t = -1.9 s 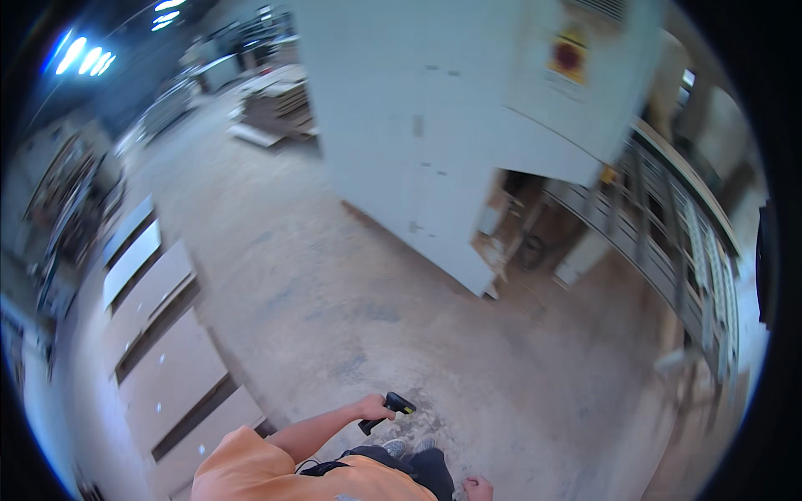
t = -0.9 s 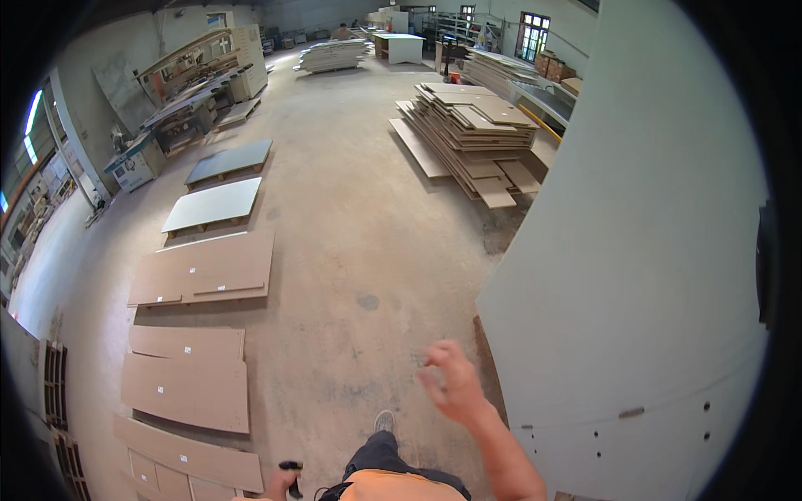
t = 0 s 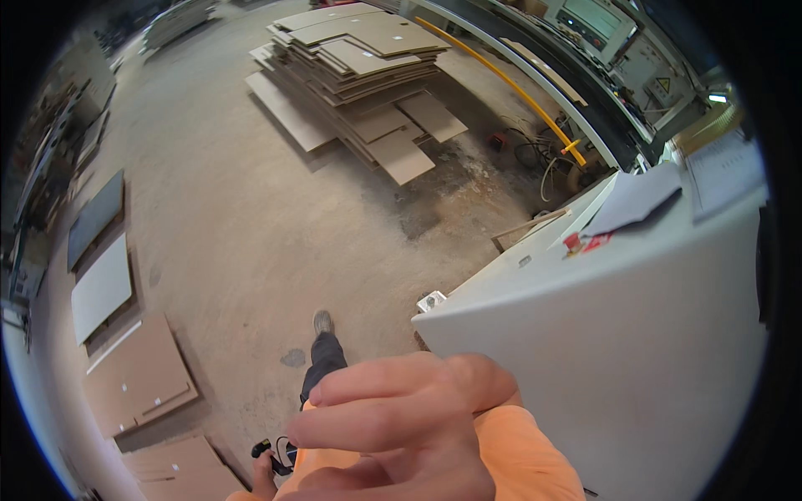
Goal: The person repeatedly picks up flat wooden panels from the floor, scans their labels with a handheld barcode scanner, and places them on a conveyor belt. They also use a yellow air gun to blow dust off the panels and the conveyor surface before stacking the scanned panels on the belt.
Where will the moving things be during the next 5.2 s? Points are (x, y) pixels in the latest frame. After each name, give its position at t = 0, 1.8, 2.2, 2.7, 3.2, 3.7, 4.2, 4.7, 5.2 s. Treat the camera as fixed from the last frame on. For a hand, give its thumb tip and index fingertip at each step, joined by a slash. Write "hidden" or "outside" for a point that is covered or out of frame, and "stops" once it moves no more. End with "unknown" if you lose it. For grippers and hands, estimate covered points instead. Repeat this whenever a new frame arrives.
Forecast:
black handheld barcode scanner: (267, 455) (497, 79) (527, 64) stops
left hand: (279, 439)/(278, 445) (496, 80)/(493, 81) (530, 66)/(528, 68) stops
right hand: outside (537, 112)/(542, 116) (533, 131)/(534, 136) (506, 147)/(505, 150) (510, 140)/(509, 143) (515, 143)/(514, 146) (521, 144)/(521, 148) (526, 150)/(527, 155) (536, 175)/(540, 185)

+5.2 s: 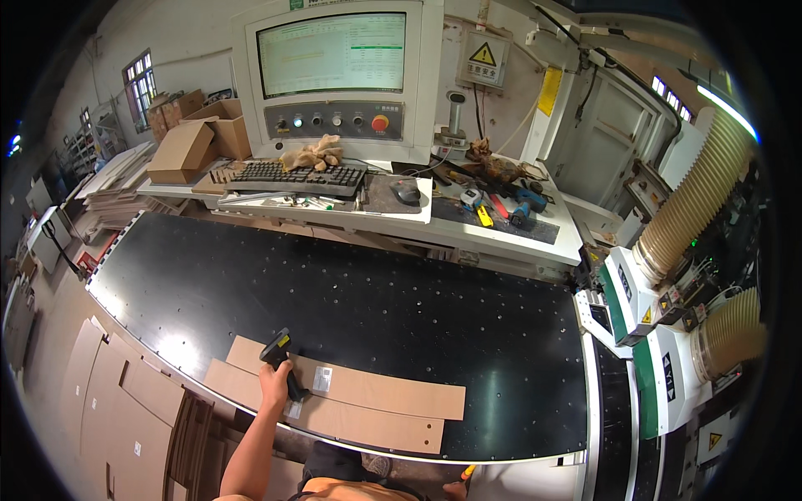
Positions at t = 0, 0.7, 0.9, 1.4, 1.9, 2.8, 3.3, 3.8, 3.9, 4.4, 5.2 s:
black handheld barcode scanner: (278, 356) (287, 351) (303, 349) (306, 350) (305, 349) (309, 351) (306, 351) (307, 355) (306, 356) (307, 351) (302, 350)
yellow air blow gun: (467, 473) (492, 467) (528, 467) (554, 492) (455, 482) (497, 469) (505, 467) outside outside (480, 468) (454, 439)
left hand: (288, 363)/(289, 366) (296, 354)/(300, 361) (310, 357)/(313, 357) (315, 357)/(317, 357) (315, 358)/(315, 361) (316, 357)/(318, 357) (315, 356)/(319, 358) (318, 358)/(323, 361) (319, 359)/(323, 363) (314, 361)/(317, 358) (308, 358)/(311, 361)
right hand: (451, 480)/(463, 475) (485, 465)/(485, 471) (509, 474)/(505, 475) outside outside/(451, 493) (500, 479)/(477, 492) (498, 478)/(481, 485) outside outside (495, 480)/(480, 483) (481, 443)/(466, 449)

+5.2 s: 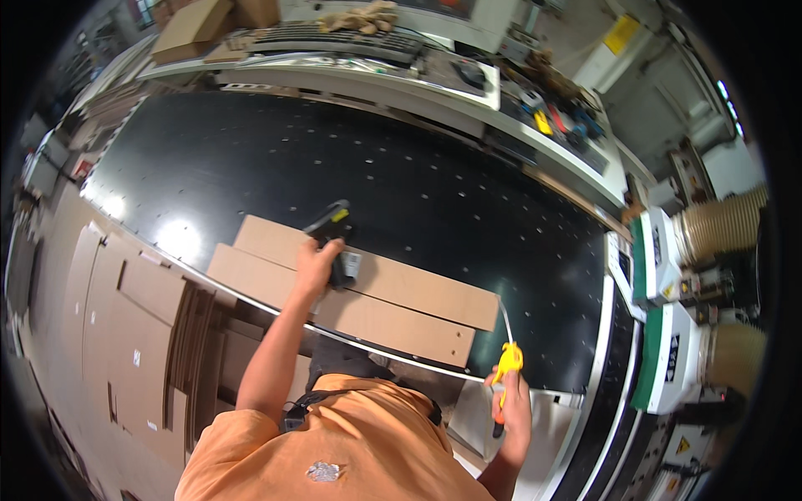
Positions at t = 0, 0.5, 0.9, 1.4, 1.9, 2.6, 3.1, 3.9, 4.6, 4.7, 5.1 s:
black handheld barcode scanner: (331, 232) (332, 229) (330, 228) (333, 231) (336, 236) (340, 234) (335, 234) (334, 230) (341, 232) (352, 230) (400, 233)
yellow air blow gun: (509, 363) (572, 350) (573, 349) (574, 348) (576, 347) (576, 352) (576, 351) (571, 352) (502, 384) (490, 400) (537, 418)
left hand: (338, 241)/(339, 245) (341, 240)/(342, 242) (341, 239)/(342, 241) (341, 238)/(342, 241) (345, 240)/(346, 244) (347, 240)/(349, 244) (345, 240)/(343, 242) (340, 237)/(342, 241) (349, 237)/(354, 242) (359, 237)/(363, 242) (403, 246)/(408, 247)
right hand: (516, 369)/(496, 372) (575, 346)/(559, 347) (574, 345)/(560, 346) (572, 344)/(560, 346) (572, 345)/(562, 345) (574, 349)/(561, 348) (573, 349)/(561, 348) (571, 350)/(559, 348) (506, 392)/(489, 397) (492, 405)/(480, 410) (538, 421)/(522, 415)

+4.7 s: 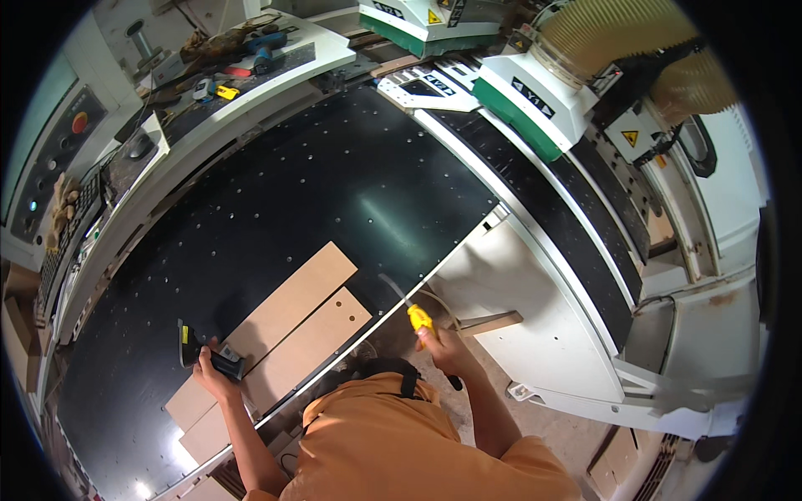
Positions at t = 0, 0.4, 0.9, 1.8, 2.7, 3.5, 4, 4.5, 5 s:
black handheld barcode scanner: (194, 348) (213, 311) (207, 314) (195, 336) (231, 368) (214, 406) (216, 401) (212, 401) (205, 401)
yellow air blow gun: (420, 319) (471, 294) (454, 277) hidden hidden hidden hidden hidden hidden
plain wooden panel with label: (259, 327) (259, 327) (259, 327) (259, 327) (259, 327) (252, 190) (272, 132) (286, 113) (312, 99)
long narrow wooden strip with drilled holes: (352, 79) (352, 79) (352, 79) (352, 79) (297, 348) (281, 378) (270, 384) (272, 384) (268, 377)
left hand: (202, 347)/(210, 342) (225, 317)/(230, 311) (218, 323)/(226, 320) (209, 338)/(207, 330) (249, 367)/(239, 357) (225, 403)/(221, 398) (224, 399)/(222, 394) (222, 398)/(224, 398) (218, 397)/(219, 393)
right hand: (425, 324)/(424, 333) (473, 297)/(457, 304) (447, 264)/(438, 265) (246, 146)/(242, 121) (298, 337)/(273, 320) (290, 178)/(280, 155) (273, 139)/(295, 117) (280, 122)/(292, 108) (321, 108)/(326, 99)

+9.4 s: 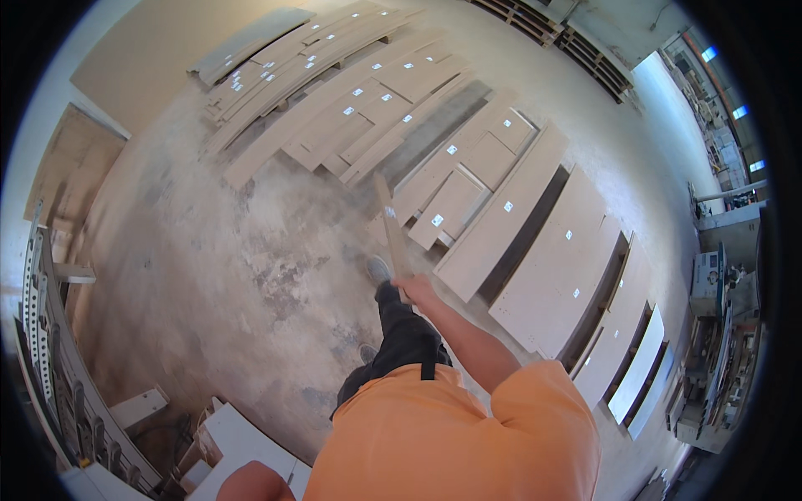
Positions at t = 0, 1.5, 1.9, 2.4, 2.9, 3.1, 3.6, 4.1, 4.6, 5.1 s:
left hand: outside (171, 277)/(169, 277) outside outside outside outside outside outside outside outside
right hand: (392, 282)/(403, 287) (311, 250)/(319, 245) (306, 405)/(307, 394) outside/(350, 500) outside outside outside outside outside outside

